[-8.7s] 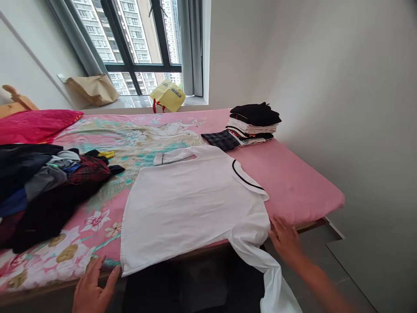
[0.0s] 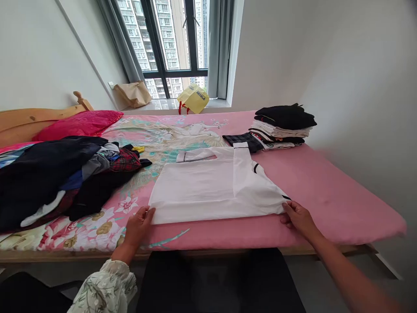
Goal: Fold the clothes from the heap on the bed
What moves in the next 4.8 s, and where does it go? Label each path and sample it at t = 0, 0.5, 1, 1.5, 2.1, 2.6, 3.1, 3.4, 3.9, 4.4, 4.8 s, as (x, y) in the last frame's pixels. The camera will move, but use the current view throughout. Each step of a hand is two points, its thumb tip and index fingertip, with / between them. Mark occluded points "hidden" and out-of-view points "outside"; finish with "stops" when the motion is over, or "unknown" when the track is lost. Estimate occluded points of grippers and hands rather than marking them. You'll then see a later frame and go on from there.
white long-sleeved shirt with black trim: (212, 187) (212, 187) (214, 186) (212, 186) (210, 184) (210, 184) (209, 176) (212, 168) (227, 173) (220, 178) (218, 184)
left hand: (154, 209)/(154, 210) (160, 208)/(156, 207) (157, 207)/(155, 208) (159, 205)/(155, 203) (174, 205)/(176, 198) (172, 207)/(173, 198) (231, 174)/(226, 175) (244, 162)/(241, 162) (241, 125)/(241, 123) (247, 108)/(241, 105) (242, 118)/(237, 115)
right hand: (282, 205)/(281, 207) (278, 202)/(280, 205) (280, 204)/(280, 204) (283, 201)/(284, 202) (285, 203)/(278, 196) (274, 201)/(274, 201) (263, 213)/(256, 201) (264, 213)/(257, 200) (263, 214)/(257, 200) (262, 217)/(254, 206) (242, 215)/(232, 203)

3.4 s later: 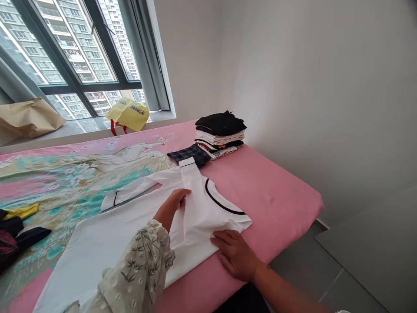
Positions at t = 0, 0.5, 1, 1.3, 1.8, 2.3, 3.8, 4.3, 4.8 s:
white long-sleeved shirt with black trim: (147, 219) (164, 223) (140, 255) (125, 285) (150, 249) (153, 243) (145, 253) (144, 251) (148, 246)
left hand: (191, 190)/(188, 191) (169, 153)/(170, 150) (137, 150)/(139, 142) (114, 179)/(103, 176) outside/(57, 308) unknown
right hand: (223, 256)/(212, 241) (222, 257)/(212, 240) (221, 264)/(210, 250) (193, 284)/(180, 267) (184, 276)/(185, 249) (184, 276)/(188, 250) (182, 268)/(179, 243) unknown

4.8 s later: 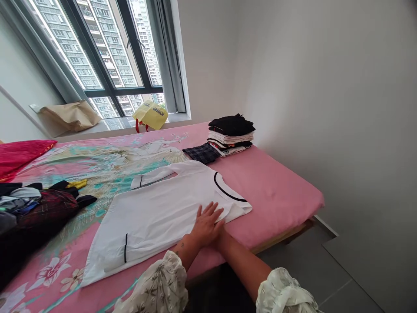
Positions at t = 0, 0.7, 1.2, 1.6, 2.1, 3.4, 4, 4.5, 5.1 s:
left hand: (220, 221)/(221, 210) (117, 273)/(125, 256) (103, 275)/(125, 253) (135, 255)/(149, 240) (166, 247)/(166, 227) (173, 237)/(170, 220) (190, 213)/(192, 203) (190, 216)/(190, 205) (128, 256)/(131, 237)
right hand: (197, 217)/(196, 221) (191, 234)/(192, 213) (191, 235)/(191, 214) (190, 235)/(193, 213) (187, 235)/(188, 213) (218, 227)/(220, 211) (235, 205)/(230, 204) (214, 212)/(209, 206) (200, 226)/(200, 211)

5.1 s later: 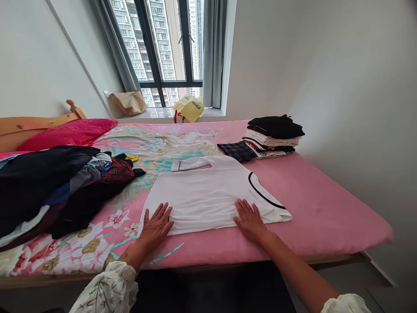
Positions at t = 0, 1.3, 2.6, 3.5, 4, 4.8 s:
white long-sleeved shirt with black trim: (205, 197) (209, 214) (195, 207) (202, 226) (201, 228) (205, 225)
left hand: (172, 222)/(174, 208) (145, 257)/(163, 238) (164, 185)/(166, 180) (142, 224)/(149, 225) (143, 217)/(149, 216) (149, 222)/(160, 212)
right hand: (234, 216)/(234, 202) (275, 246)/(256, 229) (203, 162)/(203, 157) unknown

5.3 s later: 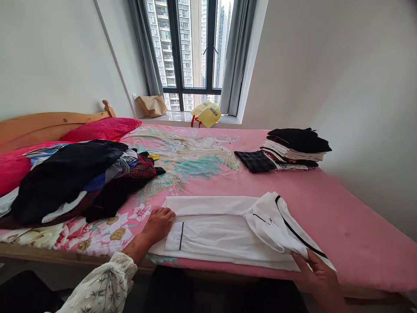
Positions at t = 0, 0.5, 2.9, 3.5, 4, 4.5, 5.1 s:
white long-sleeved shirt with black trim: (227, 230) (229, 228) (221, 219) (221, 218) (221, 217) (225, 217) (221, 218)
left hand: (170, 219)/(175, 218) (173, 218)/(178, 218) (255, 220)/(249, 203) (255, 221)/(249, 205) unknown
right hand: (293, 252)/(293, 250) (295, 257)/(295, 251) (271, 201)/(270, 191) (288, 223)/(287, 220) (290, 223)/(290, 222) (312, 198)/(310, 204) (279, 194)/(279, 197)

